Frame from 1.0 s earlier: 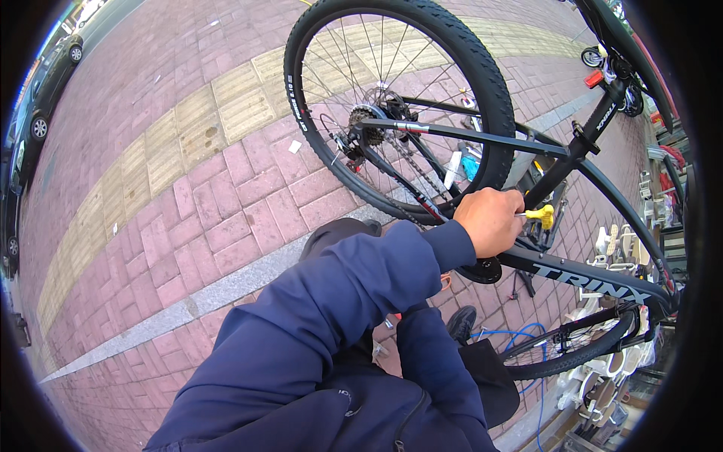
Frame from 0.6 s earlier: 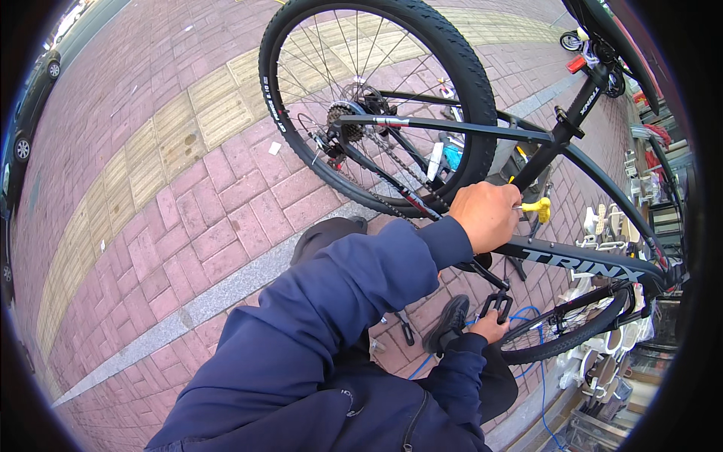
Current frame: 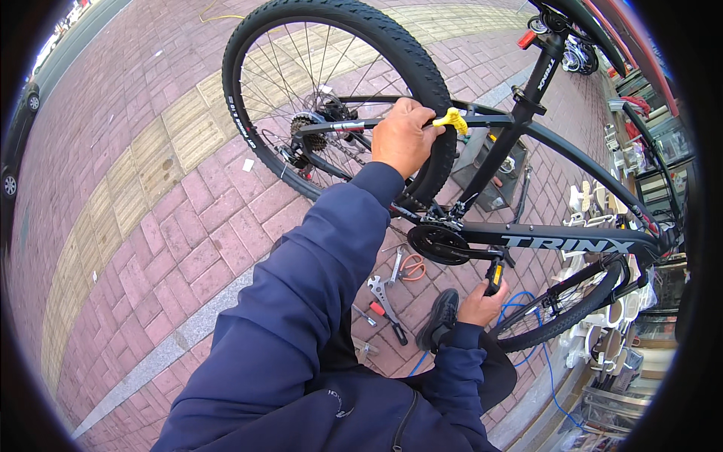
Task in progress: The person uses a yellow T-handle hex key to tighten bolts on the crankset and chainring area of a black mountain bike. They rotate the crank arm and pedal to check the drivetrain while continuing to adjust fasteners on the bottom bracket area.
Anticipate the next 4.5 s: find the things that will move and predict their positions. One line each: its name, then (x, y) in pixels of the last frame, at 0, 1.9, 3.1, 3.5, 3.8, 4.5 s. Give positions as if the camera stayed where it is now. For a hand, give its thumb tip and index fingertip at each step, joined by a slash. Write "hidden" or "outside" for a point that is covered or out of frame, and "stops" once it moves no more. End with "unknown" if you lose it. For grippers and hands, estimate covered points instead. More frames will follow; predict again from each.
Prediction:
yellow T-handle hex key: (451, 120) (466, 113) (458, 115) (450, 111) stops
black pedal and crank arm: (495, 277) (475, 301) (462, 252) (480, 264) (479, 265) (490, 278)
black TRINX mountain bike: (486, 172) (501, 165) (496, 160) (491, 167) stops
right hand: (486, 282)/(499, 276) (470, 310)/(474, 306) (450, 257)/(445, 251) (494, 273)/(482, 261) (487, 271)/(482, 263) (493, 279)/(503, 271)

